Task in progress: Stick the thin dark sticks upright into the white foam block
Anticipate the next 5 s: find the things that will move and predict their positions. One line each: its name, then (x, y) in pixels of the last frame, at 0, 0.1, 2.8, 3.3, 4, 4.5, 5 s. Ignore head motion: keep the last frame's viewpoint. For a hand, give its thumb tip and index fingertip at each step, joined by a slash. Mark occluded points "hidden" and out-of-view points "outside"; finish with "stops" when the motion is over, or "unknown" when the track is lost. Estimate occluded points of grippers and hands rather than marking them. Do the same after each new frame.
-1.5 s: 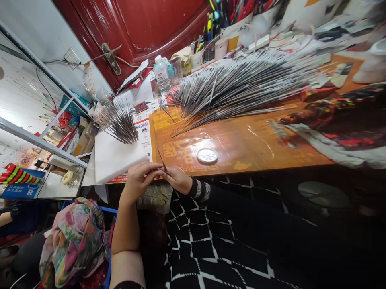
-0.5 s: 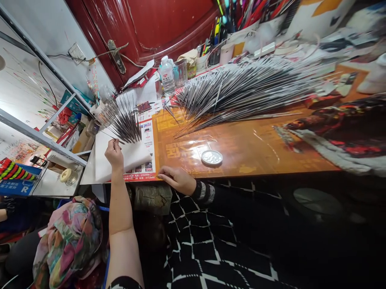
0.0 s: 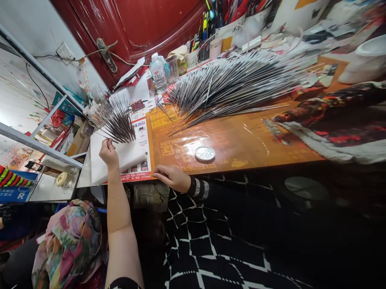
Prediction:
bundle of thin dark sticks with white tips: hidden hidden hidden hidden (233, 85) (217, 83) (185, 66)
left hand: (109, 139)/(112, 142) (110, 140)/(113, 142) (160, 167)/(161, 166) (169, 147)/(171, 146) (244, 102)/(239, 85) (214, 91)/(213, 90) (201, 71)/(187, 84)

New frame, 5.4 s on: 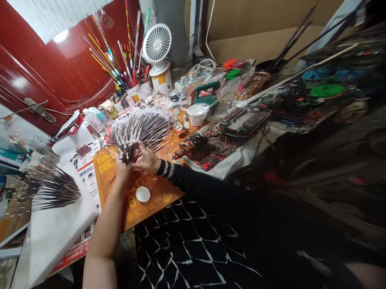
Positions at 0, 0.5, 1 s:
bundle of thin dark sticks with white tips: (125, 151) (141, 146) (142, 147)
left hand: (137, 156)/(134, 152) (149, 165)/(144, 162) (152, 158)/(131, 118)
right hand: (127, 166)/(129, 144) (126, 153)/(127, 144) (132, 165)/(138, 157)

